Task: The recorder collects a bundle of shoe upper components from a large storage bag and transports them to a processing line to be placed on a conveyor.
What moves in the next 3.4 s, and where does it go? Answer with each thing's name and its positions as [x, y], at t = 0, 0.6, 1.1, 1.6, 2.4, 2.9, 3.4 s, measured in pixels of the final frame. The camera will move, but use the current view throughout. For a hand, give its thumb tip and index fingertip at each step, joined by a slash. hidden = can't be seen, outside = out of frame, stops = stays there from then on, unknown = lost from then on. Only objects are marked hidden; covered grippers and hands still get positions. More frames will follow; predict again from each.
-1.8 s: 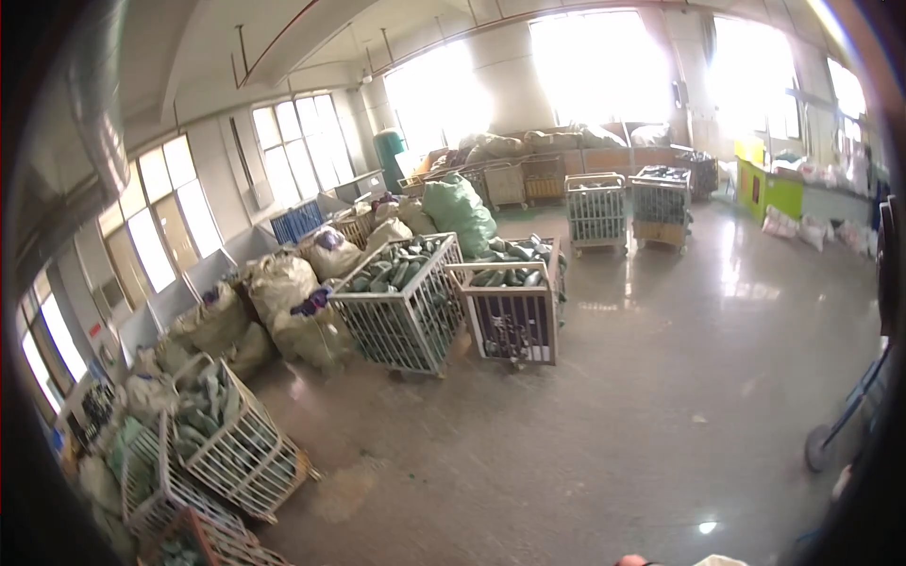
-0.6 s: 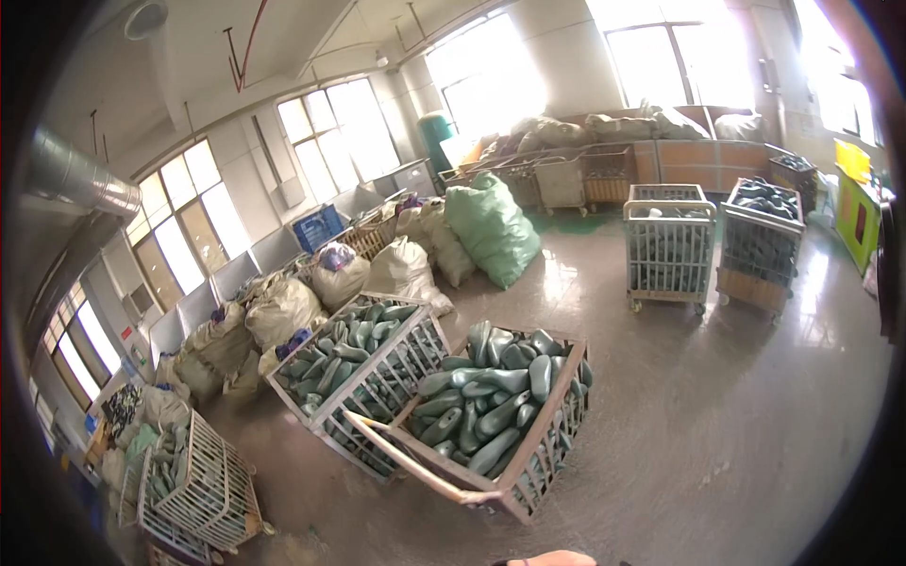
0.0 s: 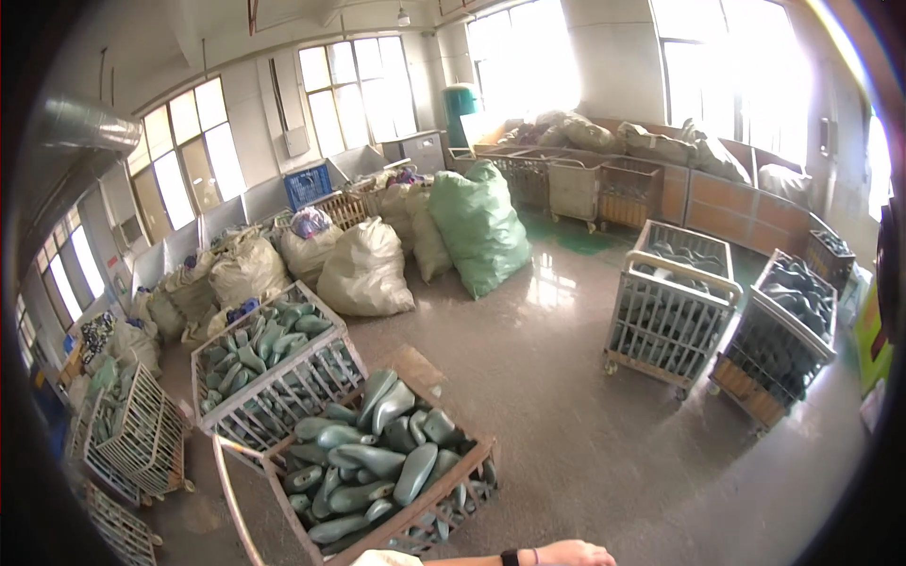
left hand: outside [599, 394]/[598, 391] [516, 289]/[515, 289] [464, 266]/[463, 267] [392, 237]/[390, 236] [383, 229]/[377, 227] [387, 221]/[384, 225]
right hand: outside [636, 367]/[642, 374] [509, 293]/[511, 299] [485, 259]/[487, 264] [474, 257]/[474, 259] [429, 229]/[429, 231] [403, 228]/[403, 230]

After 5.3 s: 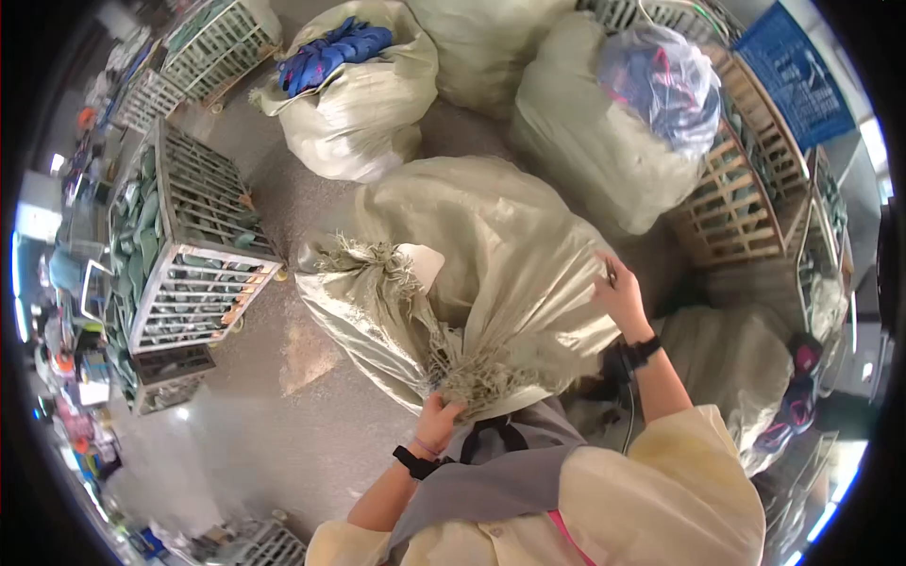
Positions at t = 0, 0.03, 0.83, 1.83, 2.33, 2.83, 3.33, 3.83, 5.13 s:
large beige woven sack: [460, 283] [461, 282] [434, 260] [433, 252] [433, 262] [440, 247] [443, 247] [434, 254] [438, 262]
small black thread snips: [610, 275] [611, 272] [419, 354] [435, 354] [443, 353] hidden hidden hidden [433, 372]
left hand: [462, 400]/[468, 386] [462, 400]/[470, 387] [367, 375]/[378, 377] [400, 347]/[398, 336] [414, 390]/[393, 345] [408, 358]/[359, 338] [413, 370]/[408, 349] [404, 366]/[407, 351] [394, 364]/[398, 359]
right hand: [590, 278]/[593, 250] [588, 283]/[588, 256] [423, 343]/[405, 340] [432, 330]/[443, 334] [429, 374]/[413, 353] [416, 356]/[400, 339] [410, 343]/[397, 335] [416, 330]/[404, 321] [417, 361]/[421, 372]

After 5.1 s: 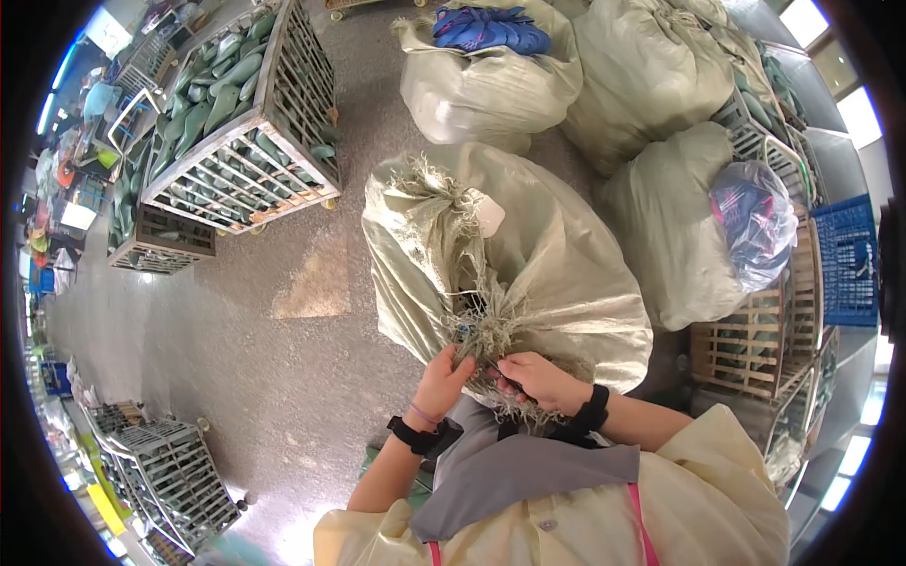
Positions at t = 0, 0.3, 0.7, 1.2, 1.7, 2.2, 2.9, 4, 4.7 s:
small black thread snips: [507, 381] [505, 388] [499, 383] [497, 366] [490, 377] [502, 399] [482, 389] [493, 391] [488, 398]
left hand: [472, 358]/[472, 353] [472, 361]/[467, 350] [474, 363]/[457, 348] [472, 343]/[467, 346] [464, 360]/[455, 360] [458, 367]/[456, 362] [456, 373]/[465, 363] [456, 372]/[452, 372] [449, 377]/[447, 373]
right hand: [498, 364]/[492, 375] [490, 364]/[485, 379] [485, 357]/[488, 380] [492, 346]/[493, 358] [479, 354]/[482, 369] [488, 379]/[485, 394] [476, 363]/[473, 376] [481, 374]/[481, 386] [477, 372]/[474, 384]

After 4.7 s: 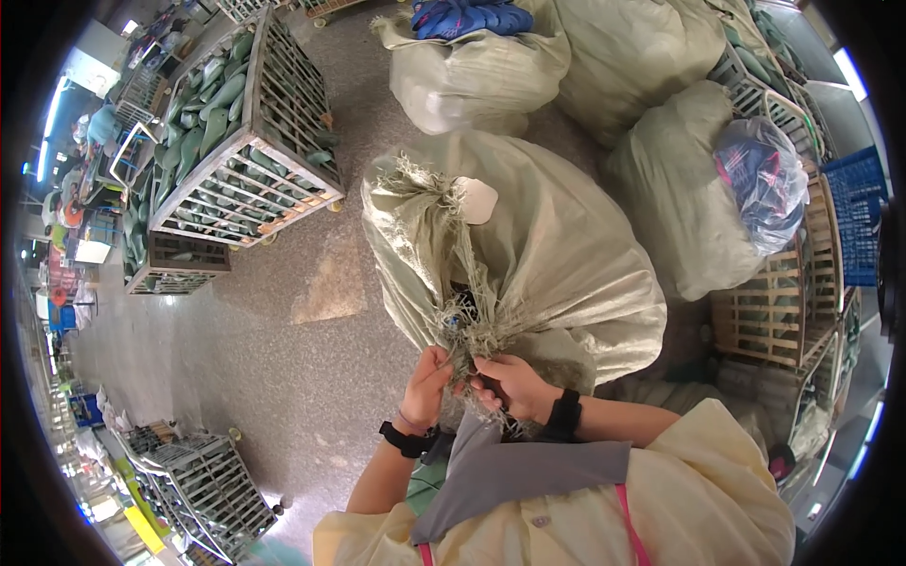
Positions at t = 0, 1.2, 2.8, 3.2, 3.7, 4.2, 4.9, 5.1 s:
small black thread snips: [490, 385] [525, 389] [671, 271] [721, 238] [691, 257] [660, 293] [607, 346] [591, 361]
left hand: [449, 366]/[447, 363] [457, 400]/[455, 394] [531, 349]/[531, 317] [481, 350]/[470, 325] [327, 346]/[338, 344] [366, 290]/[360, 290] [474, 281]/[471, 278] [458, 318]/[452, 312]
right hand: [476, 360]/[475, 372] [498, 365]/[489, 385] [656, 240]/[646, 236] [715, 215]/[713, 218] [687, 232]/[683, 234] [586, 255]/[572, 246] [585, 401]/[574, 393] [588, 366]/[582, 355]

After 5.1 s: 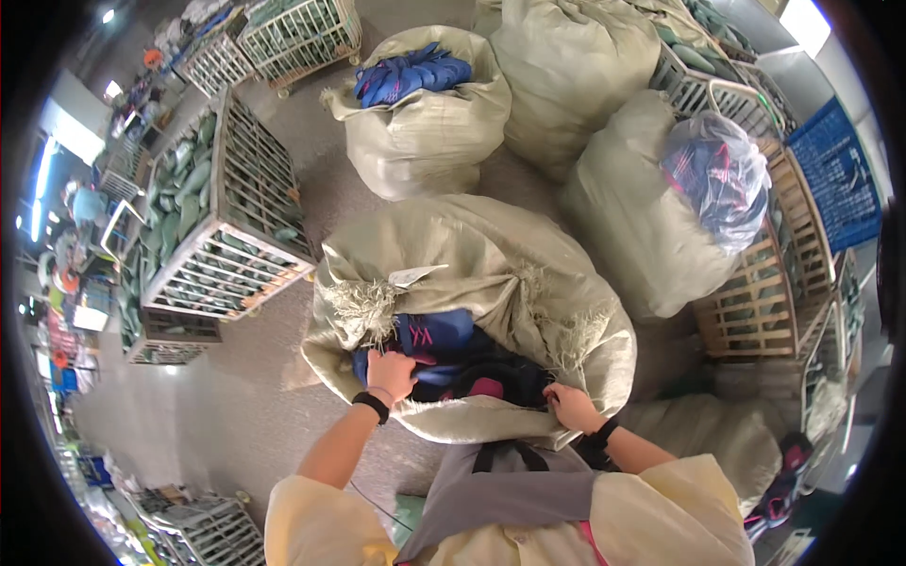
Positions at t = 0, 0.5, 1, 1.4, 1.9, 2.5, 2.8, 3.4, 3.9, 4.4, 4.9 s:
large beige woven sack: [467, 318] [495, 307] [466, 311] [468, 312] [470, 304] [474, 307] [480, 302] [470, 308] stops
small black thread snips: [552, 400] [533, 345] hidden hidden hidden hidden hidden hidden hidden hidden hidden
bundle of navy and pink shoe uppers: [418, 351] [217, 348] [253, 550] [412, 543] [417, 532] [406, 507] [410, 502] [420, 507] [429, 472] [446, 464] [366, 491]
bundle of navy and pink shoe uppers: hidden hidden [445, 353] [445, 353] [445, 353] [445, 353] [445, 353] [445, 353] [445, 353] [525, 376] [178, 294]
right hand: [550, 406]/[543, 396] [538, 357]/[529, 336] [495, 383]/[492, 363] [482, 470]/[473, 465] [558, 413]/[556, 405] [522, 420]/[516, 414] [596, 392]/[586, 385] [628, 320]/[627, 320] [473, 369]/[475, 370] [527, 341]/[525, 337] unknown

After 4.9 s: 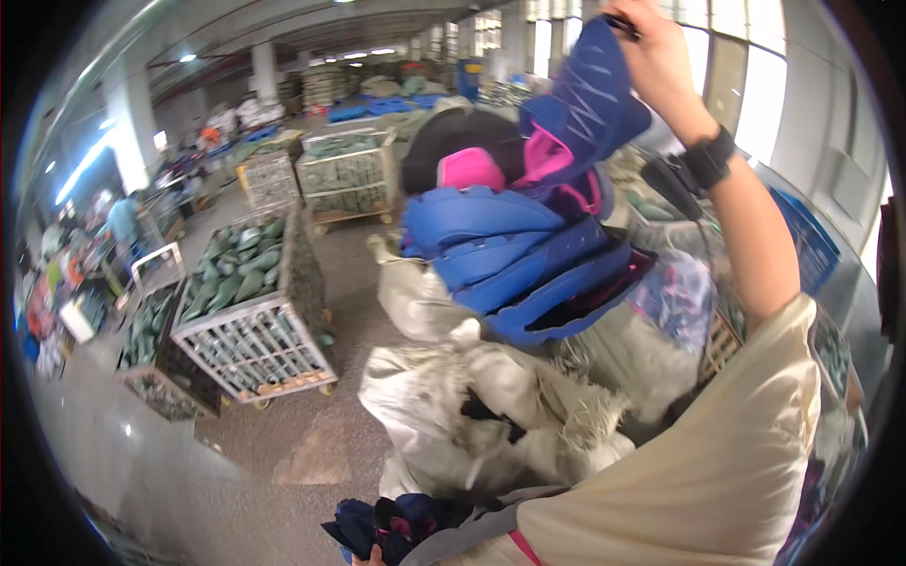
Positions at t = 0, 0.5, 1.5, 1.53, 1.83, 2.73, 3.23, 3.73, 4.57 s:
small black thread snips: [620, 24] hidden hidden hidden hidden [90, 348] [120, 321] hidden hidden
bundle of navy and pink shoe uppers: [389, 526] outside [169, 546] [162, 542] [115, 504] [84, 386] [81, 350] [106, 303] [134, 239]
bundle of navy and pink shoe uppers: [527, 212] [354, 360] [200, 444] [196, 441] [148, 436] [87, 357] [116, 324] [140, 307] [181, 260]
left hand: [373, 545]/[369, 545] outside outside [178, 565]/outside [119, 523]/[119, 527] [84, 431]/[87, 437] [73, 359]/[74, 362] [98, 307]/[98, 308] [134, 237]/[133, 238]
right hand: [612, 33]/[603, 20] [367, 234]/[343, 238] [202, 437]/[205, 429] [195, 435]/[198, 428] [142, 435]/[144, 432] [88, 351]/[90, 351] [118, 324]/[121, 322] [144, 309]/[148, 309] [187, 260]/[188, 263]

